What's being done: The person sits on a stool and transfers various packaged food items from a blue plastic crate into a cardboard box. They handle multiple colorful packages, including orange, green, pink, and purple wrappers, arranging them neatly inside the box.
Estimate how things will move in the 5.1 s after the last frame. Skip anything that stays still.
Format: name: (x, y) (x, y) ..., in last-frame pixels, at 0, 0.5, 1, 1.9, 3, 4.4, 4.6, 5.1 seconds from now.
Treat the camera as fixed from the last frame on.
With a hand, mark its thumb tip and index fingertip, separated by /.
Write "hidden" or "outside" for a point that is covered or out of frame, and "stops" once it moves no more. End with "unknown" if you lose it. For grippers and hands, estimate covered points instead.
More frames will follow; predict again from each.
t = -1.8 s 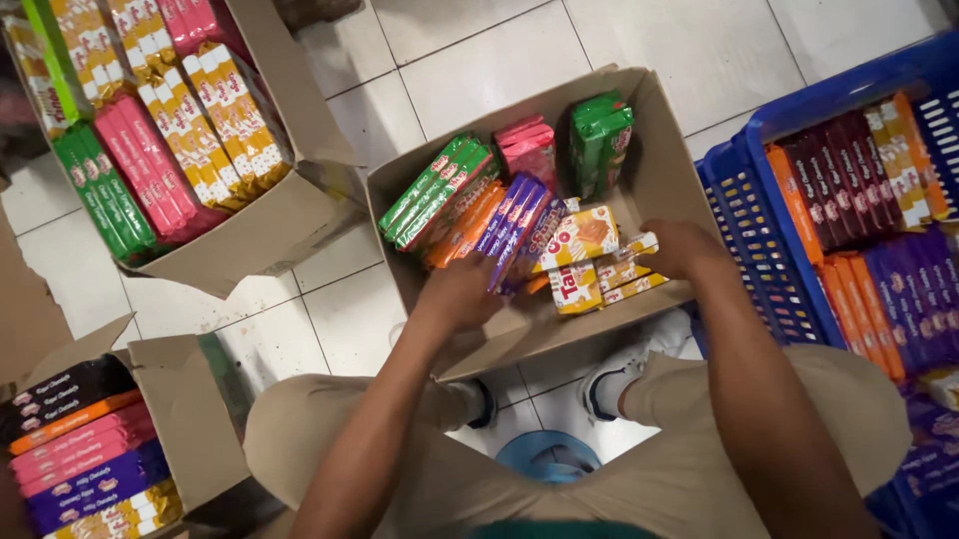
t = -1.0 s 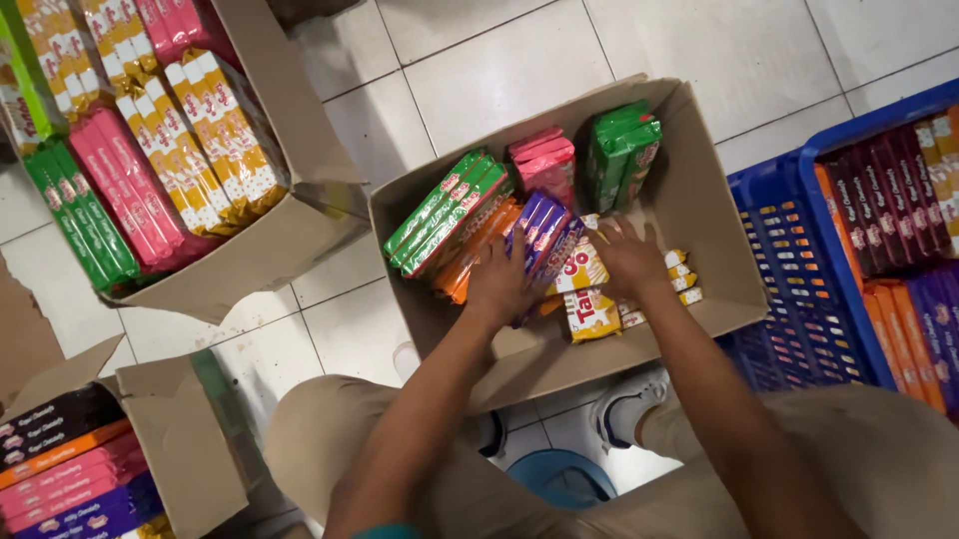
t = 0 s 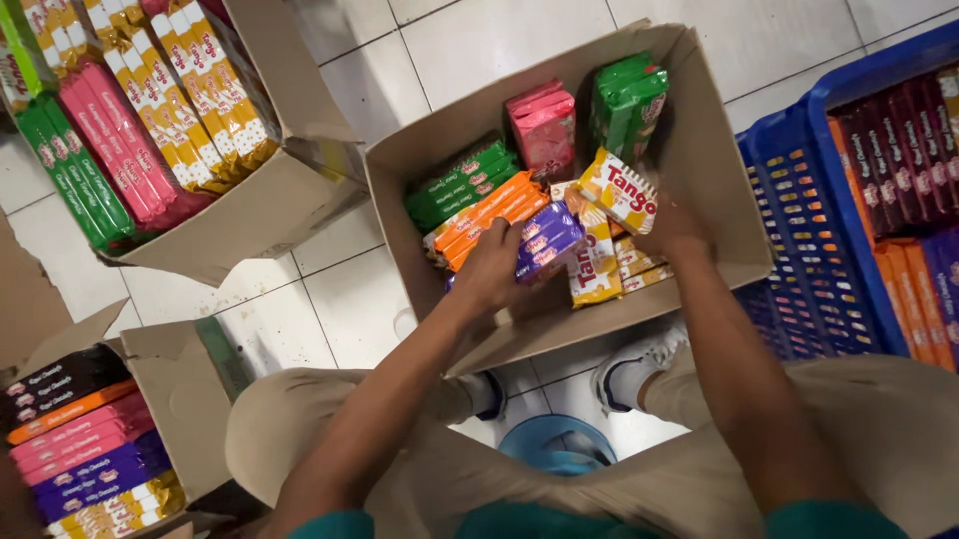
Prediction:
bundle of purple wafer packs: (536, 247) (508, 297) (511, 307) (474, 300) stops
bundle of orange wafer packs: (487, 217) (487, 217) (487, 217) (499, 224) (521, 315) stops
yellow and white Tango wafer pack: (623, 192) (635, 204) (635, 199) (635, 200) (577, 202) (644, 247) stops
left hand: (536, 293)/(524, 222) (492, 327)/(512, 276) (504, 320)/(521, 288) (491, 263)/(477, 201) (496, 277)/(486, 267) (470, 251)/(471, 252) (435, 228)/(439, 222) (417, 281)/(398, 251)
right hand: (626, 244)/(661, 204) (554, 255)/(579, 193) (567, 244)/(596, 179) (572, 256)/(584, 182) (567, 252)/(592, 170) (534, 246)/(542, 226) (505, 263)/(489, 227) (473, 278)/(475, 253)

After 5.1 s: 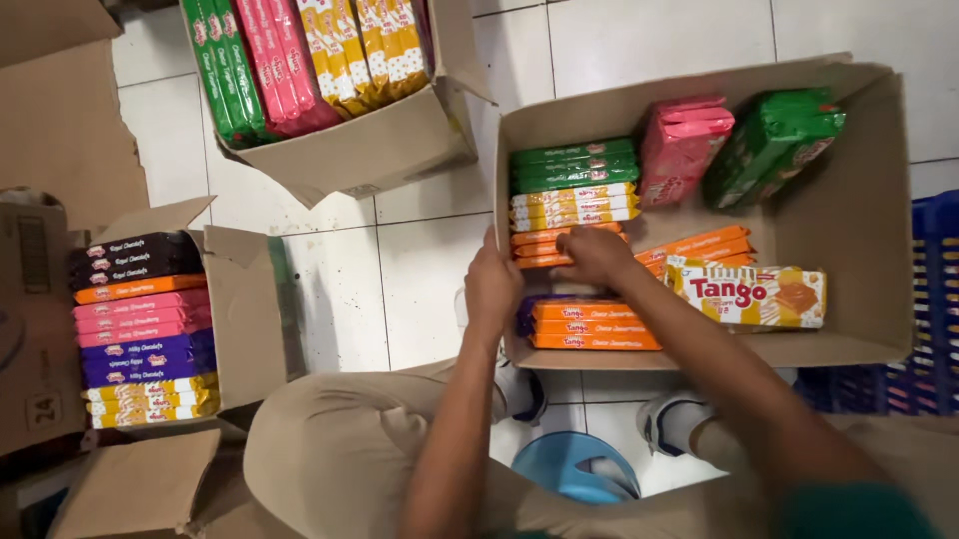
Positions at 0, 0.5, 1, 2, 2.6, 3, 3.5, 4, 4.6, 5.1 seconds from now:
bundle of orange wafer packs: (595, 325) (577, 323) (574, 321) (587, 328) stops
bundle of orange wafer packs: (689, 252) (689, 252) (689, 252) (661, 267) (672, 262) (673, 264) (615, 274) (608, 276) (581, 278) (582, 280)
right hand: (555, 275)/(563, 251) (589, 348)/(539, 293) (598, 346)/(555, 297) (686, 253)/(691, 240) (636, 301)/(627, 248) (647, 271)/(643, 259) (620, 289)/(616, 245) (626, 274)/(656, 252) (605, 280)/(627, 255) (564, 347)/(545, 304)

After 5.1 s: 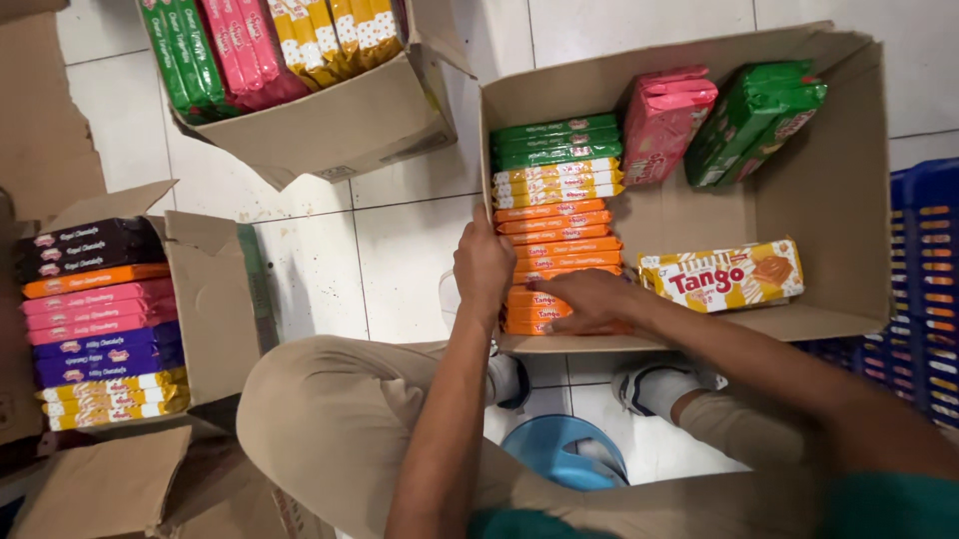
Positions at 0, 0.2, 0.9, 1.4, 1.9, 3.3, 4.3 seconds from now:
yellow and white Tango wafer pack: (721, 277) (721, 277) (727, 263) (590, 238) (564, 274) (567, 288) (567, 288)
yellow and white Tango wafer pack: hidden hidden hidden (727, 275) (727, 275) (547, 265) (568, 266)
right hand: (547, 329)/(527, 286) (553, 308)/(544, 267) (695, 304)/(691, 237) (573, 251)/(556, 236) (551, 269)/(543, 249) (551, 271)/(547, 247) (696, 260)/(709, 281)

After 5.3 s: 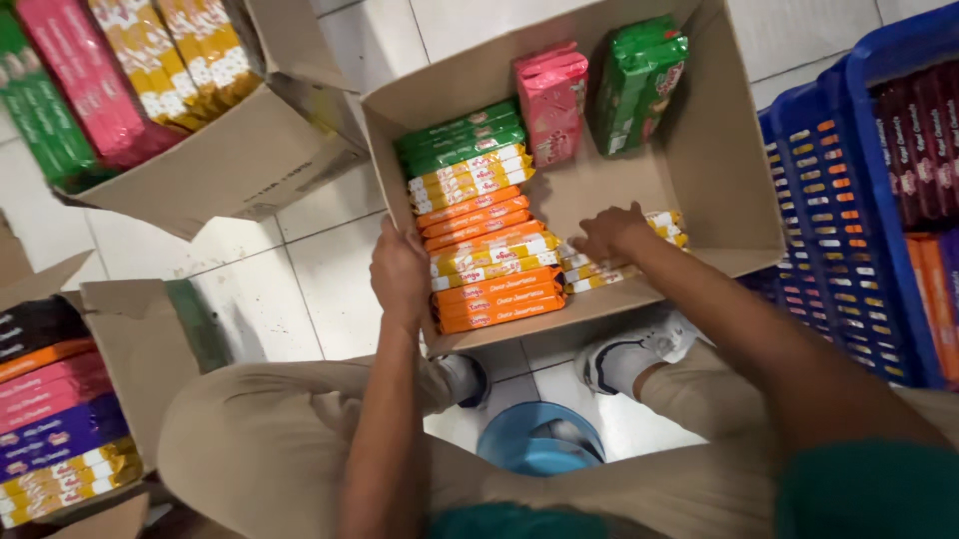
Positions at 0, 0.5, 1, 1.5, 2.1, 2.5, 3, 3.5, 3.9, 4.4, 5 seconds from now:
open cardboard box: (572, 168) (576, 168) (577, 175) (575, 173) (582, 194) (583, 192) (584, 192) (576, 201) (585, 189) stops
yellow and white Tango wafer pack: (493, 253) (469, 257) (495, 263) stops
bundle of pink wafer packs: (551, 103) (551, 103) (550, 103) (555, 112) (482, 197) (485, 232) stops
bundle of green wafer packs: (638, 87) (638, 87) (638, 87) (638, 87) (638, 87) (638, 87) (632, 90) (633, 97) (560, 88) (468, 174) (459, 189)
left hand: (407, 236)/(391, 219) (412, 236)/(380, 197) (405, 235)/(376, 198) (405, 232)/(376, 194) (401, 219)/(379, 198) (402, 221)/(385, 204) (404, 234)/(378, 205) stops
right hand: (567, 238)/(580, 226) (475, 267)/(472, 252) (521, 108)/(551, 43) (530, 119)/(551, 63) (524, 171)/(535, 138) (501, 226)/(503, 202) (597, 89)/(648, 23) (609, 93)/(639, 37) (563, 65)/outside (482, 160)/(512, 130) (472, 183)/(481, 153)

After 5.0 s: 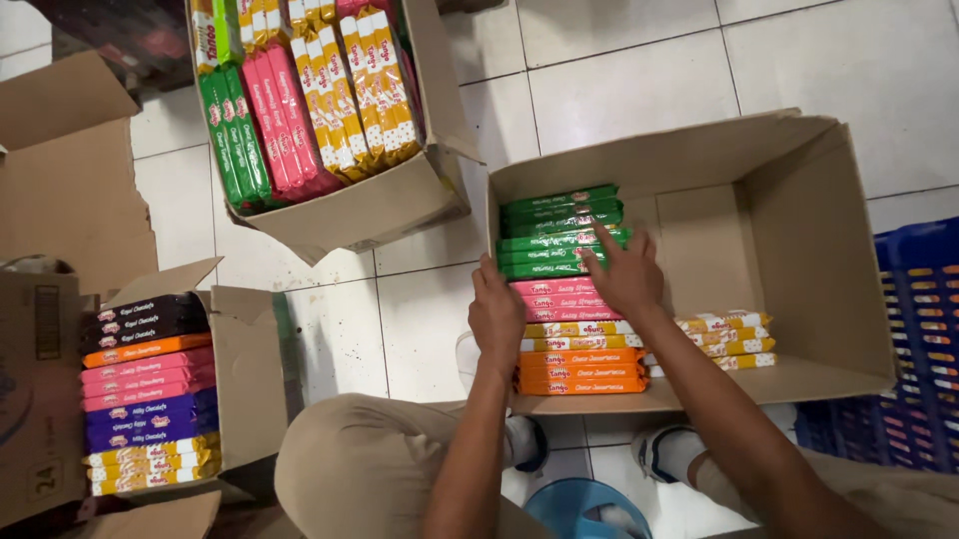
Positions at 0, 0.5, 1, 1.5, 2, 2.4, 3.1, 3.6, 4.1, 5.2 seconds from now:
bundle of purple Tango wafer packs: hidden hidden hidden outside outside outside outside outside (758, 187) (569, 216)
left hand: (505, 289)/(486, 257) (505, 290)/(486, 255) (508, 288)/(494, 251) (660, 282)/(657, 285) outside outside outside outside (701, 226)/(740, 143) (562, 257)/(573, 212)
right hand: (583, 253)/(593, 226) (524, 287)/(532, 243) (548, 306)/(554, 269) outside outside outside outside outside outside (875, 252)/(882, 196)

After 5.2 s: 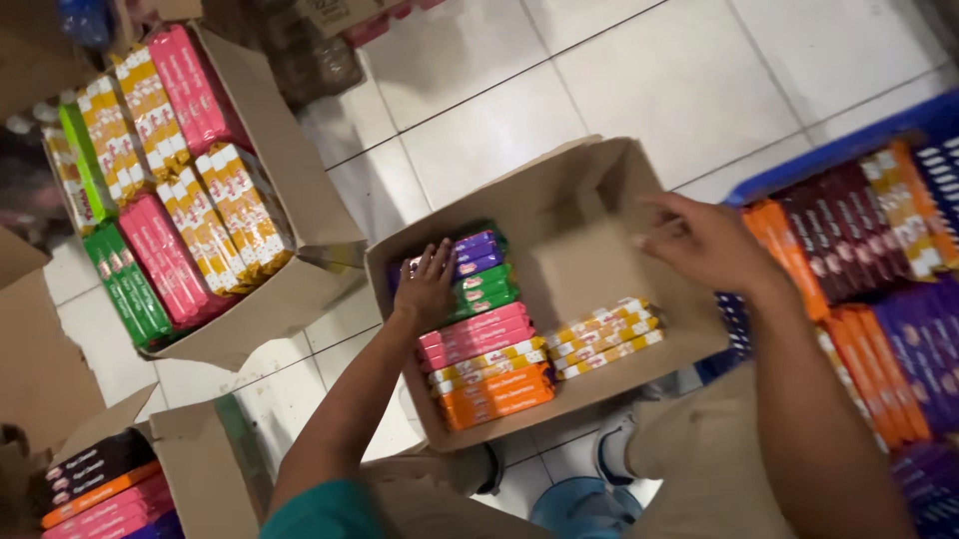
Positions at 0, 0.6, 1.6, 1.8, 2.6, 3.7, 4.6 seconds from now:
bundle of pink wafer packs: (813, 410) (813, 410) (813, 410) (804, 406) (867, 418) outside (594, 281)
left hand: (456, 295)/(456, 254) (765, 438)/(802, 415) (780, 441)/(779, 418) (774, 435)/(777, 412) (823, 449)/(824, 437) (863, 448)/outside (607, 306)/(577, 272)
right hand: (644, 251)/(641, 204) (875, 395)/(882, 366) (833, 458)/(849, 447) (842, 456)/(835, 456) (831, 419)/(846, 360) outside (731, 228)/(737, 188)

